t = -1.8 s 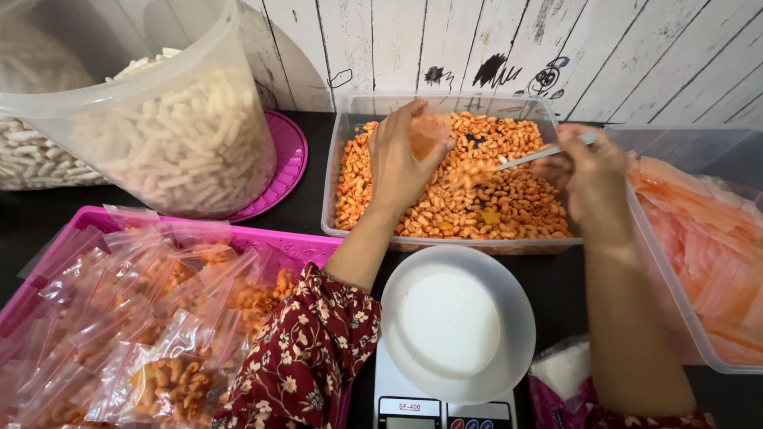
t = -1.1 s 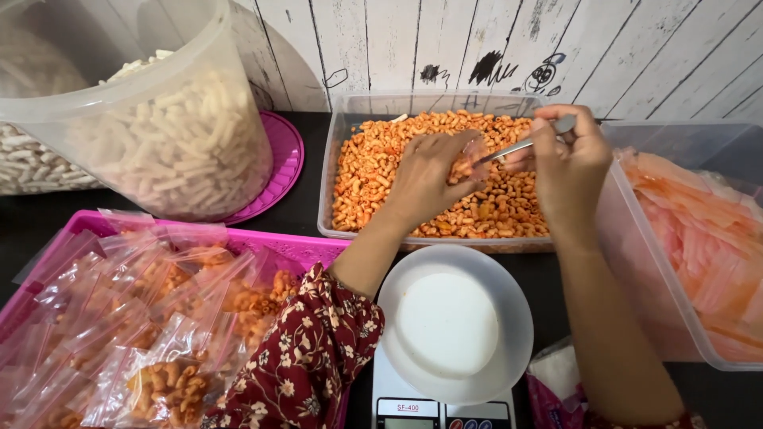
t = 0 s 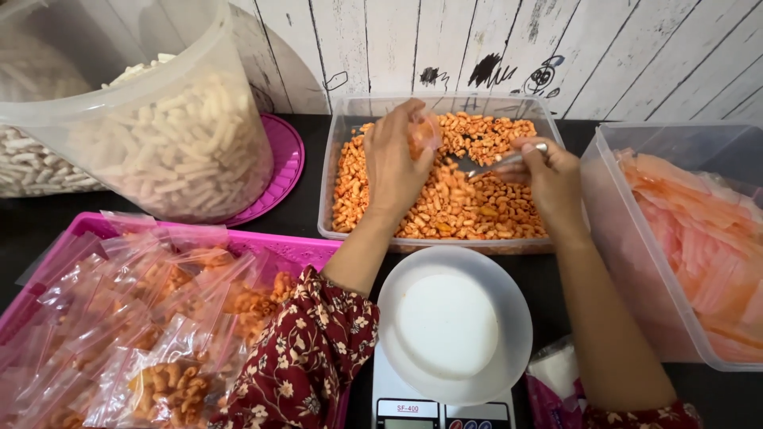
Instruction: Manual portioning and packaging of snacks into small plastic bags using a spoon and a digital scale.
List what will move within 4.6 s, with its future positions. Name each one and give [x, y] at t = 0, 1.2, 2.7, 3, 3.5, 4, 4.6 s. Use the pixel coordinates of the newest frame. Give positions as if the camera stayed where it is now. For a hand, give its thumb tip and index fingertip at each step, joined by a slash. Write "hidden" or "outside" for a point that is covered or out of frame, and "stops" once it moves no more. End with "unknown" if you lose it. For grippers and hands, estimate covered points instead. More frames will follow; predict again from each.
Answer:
metal spoon: [494, 166] [500, 142] [541, 127] [527, 142] [528, 145] [549, 145] [502, 176]
small clear zip bag of orange snacks: [423, 135] [453, 159] [449, 156] [452, 165] [457, 172] [457, 169] [435, 162]
left hand: [427, 148]/[423, 108] [467, 165]/[459, 117] [464, 172]/[452, 116] [467, 183]/[457, 120] [451, 199]/[459, 122] [453, 191]/[462, 136] [416, 141]/[423, 133]
right hand: [530, 147]/[516, 146] [536, 121]/[524, 108] [602, 100]/[592, 92] [578, 116]/[568, 109] [572, 118]/[562, 114] [605, 125]/[600, 116] [538, 170]/[538, 162]

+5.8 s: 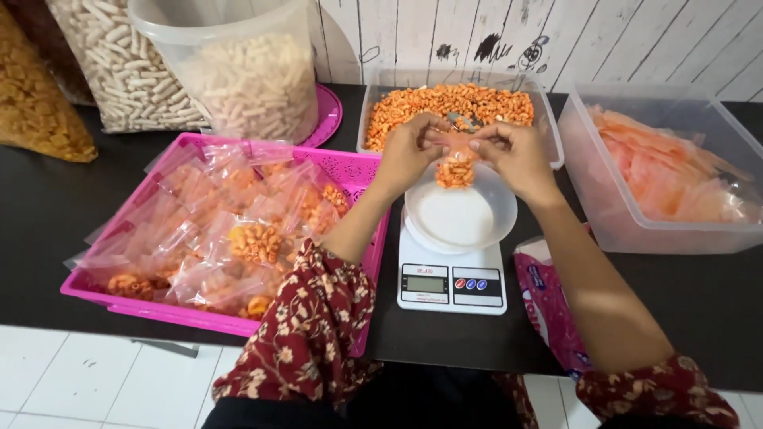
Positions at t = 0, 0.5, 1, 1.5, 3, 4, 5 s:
left hand: [452, 152]/[452, 127] [440, 143]/[441, 114] [449, 148]/[451, 114] [446, 145]/[457, 110] [446, 148]/[455, 114] [453, 133]/[451, 108] [478, 163]/[456, 102]
right hand: [470, 144]/[470, 135] [477, 137]/[476, 117] [474, 135]/[475, 121] [479, 293]/[462, 281] [487, 142]/[489, 117] [491, 129]/[490, 110] [479, 130]/[478, 122]

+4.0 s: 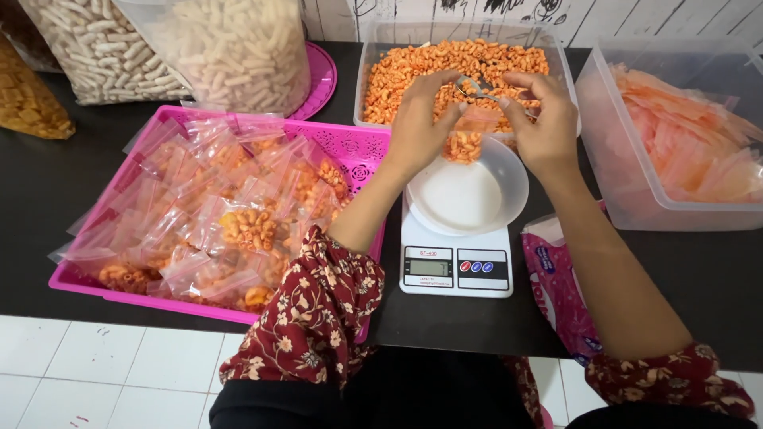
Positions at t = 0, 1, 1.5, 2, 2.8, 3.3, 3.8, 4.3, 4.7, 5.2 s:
metal spoon: [489, 97] [489, 97] [489, 97] [492, 100] [494, 104] [539, 16] [505, 32] [518, 51] [535, 57] [479, 102]
small clear zip bag of orange snacks: [469, 135] [463, 141] [465, 120] [472, 57] [454, 75] [459, 74] [464, 81] [463, 79] [447, 65] [465, 69]
left hand: [461, 103]/[459, 74] [488, 138]/[465, 67] [477, 147]/[446, 63] [499, 70]/[473, 53] [478, 84]/[457, 74] [463, 80]/[467, 67] [472, 91]/[470, 68] [475, 94]/[468, 49] [460, 72]/[449, 33] [486, 82]/[464, 26]
right hand: [504, 99]/[504, 77] [490, 99]/[489, 89] [478, 105]/[478, 86] [469, 55]/[478, 27] [519, 125]/[519, 118] outside [534, 22]/[530, 9] [562, 28]/[556, 24] [588, 39]/[597, 27] [528, 58]/[539, 39]

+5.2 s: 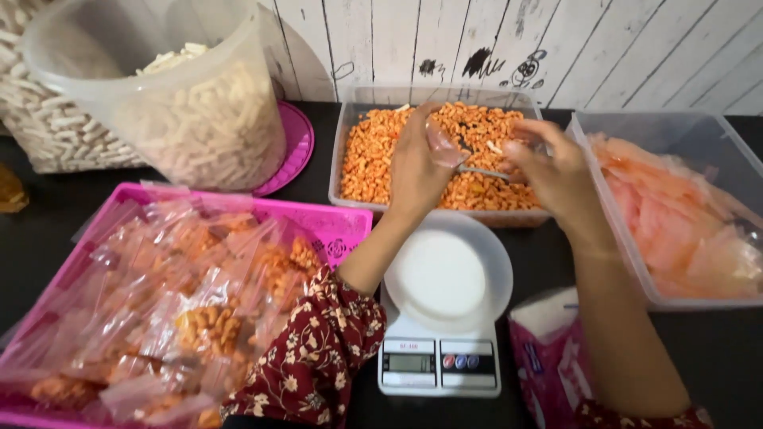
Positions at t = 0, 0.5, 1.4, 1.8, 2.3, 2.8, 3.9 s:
small clear zip bag of orange snacks: [442, 145] [441, 208] [438, 220] [438, 218] [437, 211] [424, 225] [16, 389]
left hand: [465, 158]/[440, 105] [454, 205]/[445, 156] [435, 191]/[434, 169] [441, 191]/[437, 167] [432, 192]/[428, 170] [439, 202]/[439, 194] outside
right hand: [507, 143]/[518, 120] [456, 186]/[452, 177] [456, 187]/[447, 175] [448, 188]/[447, 178] [451, 197]/[448, 167] [454, 203]/[454, 187] [23, 347]/outside

